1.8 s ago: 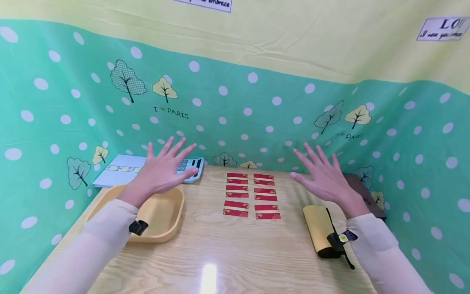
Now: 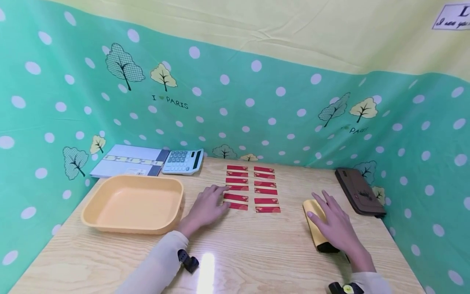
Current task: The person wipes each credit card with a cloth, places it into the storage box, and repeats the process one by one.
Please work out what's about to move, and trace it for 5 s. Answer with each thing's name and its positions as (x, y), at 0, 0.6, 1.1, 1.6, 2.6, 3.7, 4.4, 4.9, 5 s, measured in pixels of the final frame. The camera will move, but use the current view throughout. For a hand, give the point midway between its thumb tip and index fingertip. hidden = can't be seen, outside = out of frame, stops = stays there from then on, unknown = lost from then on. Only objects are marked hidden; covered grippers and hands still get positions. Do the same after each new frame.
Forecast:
yellow cloth with black edge: (316, 225) (316, 224) (316, 224) (315, 223) (305, 209) (268, 191) (257, 196) (259, 195) (262, 193)
red credit card with gold stripe: (236, 202) (236, 202) (236, 201) (235, 200) (239, 192) (246, 179) stops
left hand: (226, 196) (224, 198) (224, 199) (223, 200) (226, 187) (237, 178) stops
right hand: (310, 203) (312, 208) (311, 210) (309, 212) (300, 196) (263, 178) (251, 184) (253, 182) (257, 181)

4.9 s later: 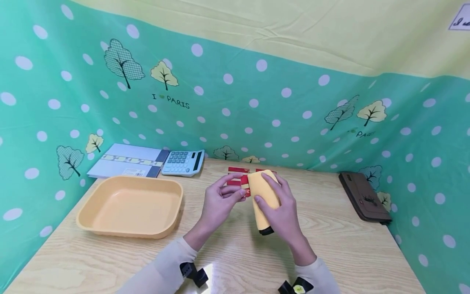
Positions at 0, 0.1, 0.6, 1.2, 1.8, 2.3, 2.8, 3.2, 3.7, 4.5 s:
yellow cloth with black edge: (263, 202) (266, 200) (280, 195) (288, 193) (287, 194) (288, 193) (285, 194) (283, 195) (280, 196) (274, 199)
red credit card with gold stripe: (246, 186) (248, 185) (251, 181) (250, 180) (249, 182) (247, 181) (244, 180) (241, 178) (244, 179) (245, 181)
left hand: (241, 184) (241, 184) (235, 180) (233, 182) (231, 180) (231, 180) (227, 178) (225, 174) (228, 177) (231, 178)
right hand: (256, 187) (260, 185) (275, 179) (284, 176) (283, 177) (284, 178) (282, 179) (280, 180) (276, 181) (267, 184)

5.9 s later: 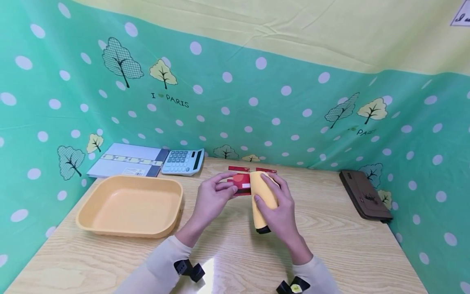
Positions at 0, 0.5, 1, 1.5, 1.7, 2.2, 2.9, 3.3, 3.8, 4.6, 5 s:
yellow cloth with black edge: (263, 201) (256, 205) (260, 203) (268, 199) (270, 199) (278, 195) (290, 195) (299, 198) (307, 202) stops
red credit card with gold stripe: (244, 185) (241, 187) (243, 187) (246, 185) (248, 184) (237, 175) (175, 173) (157, 187) (150, 195) (150, 199) (152, 199)
left hand: (234, 181) (238, 183) (238, 183) (236, 182) (235, 182) (219, 172) (153, 168) (136, 180) (132, 188) (133, 190) (136, 193)
right hand: (256, 188) (249, 191) (252, 189) (262, 184) (263, 183) (273, 179) (288, 179) (296, 182) (304, 186) stops

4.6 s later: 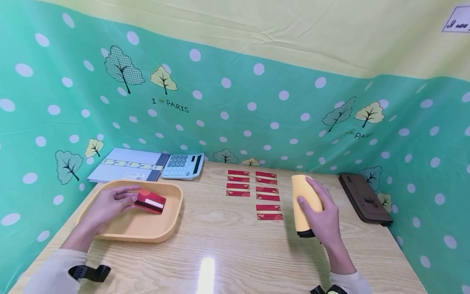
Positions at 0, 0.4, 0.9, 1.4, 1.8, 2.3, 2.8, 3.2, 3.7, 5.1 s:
red credit card with gold stripe: (150, 202) (153, 202) (158, 208) stops
red credit card with gold stripe: (238, 189) (238, 189) (238, 189) (238, 189) (238, 189) (238, 189) (238, 189) (239, 190) (239, 191) (247, 196)
left hand: (133, 194) (137, 197) (137, 194) (177, 190) (223, 197) (233, 189) stops

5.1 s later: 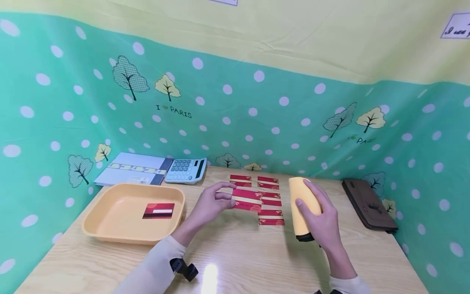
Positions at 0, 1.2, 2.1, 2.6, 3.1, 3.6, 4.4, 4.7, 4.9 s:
yellow cloth with black edge: (304, 208) (272, 205) (268, 206) (266, 208) (260, 211) (259, 212) (266, 208) (274, 204) (277, 202)
red credit card with gold stripe: (247, 200) (244, 186) (244, 189) (243, 190) (241, 193) (241, 194) (244, 191) (245, 186) (243, 186)
left hand: (232, 195) (229, 185) (233, 187) (233, 189) (236, 191) (238, 192) (235, 189) (228, 184) (225, 182)
right hand: (299, 191) (264, 189) (260, 192) (257, 193) (252, 197) (250, 197) (258, 193) (268, 188) (271, 187)

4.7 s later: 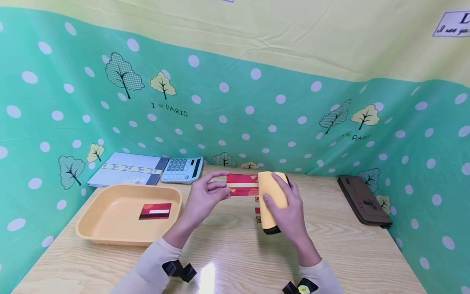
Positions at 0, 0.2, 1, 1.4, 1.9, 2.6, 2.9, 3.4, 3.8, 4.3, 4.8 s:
yellow cloth with black edge: (272, 202) (275, 200) (277, 199) (277, 199) (276, 200) (272, 202) (266, 205) (260, 208) (257, 210) (257, 211) (268, 203)
left hand: (226, 183) (223, 181) (225, 184) (222, 181) (218, 181) (221, 179) (230, 185) (236, 189) (236, 190) (236, 190) (231, 186)
right hand: (266, 186) (269, 185) (272, 184) (272, 184) (271, 184) (265, 187) (259, 190) (251, 194) (247, 196) (249, 195) (262, 187)

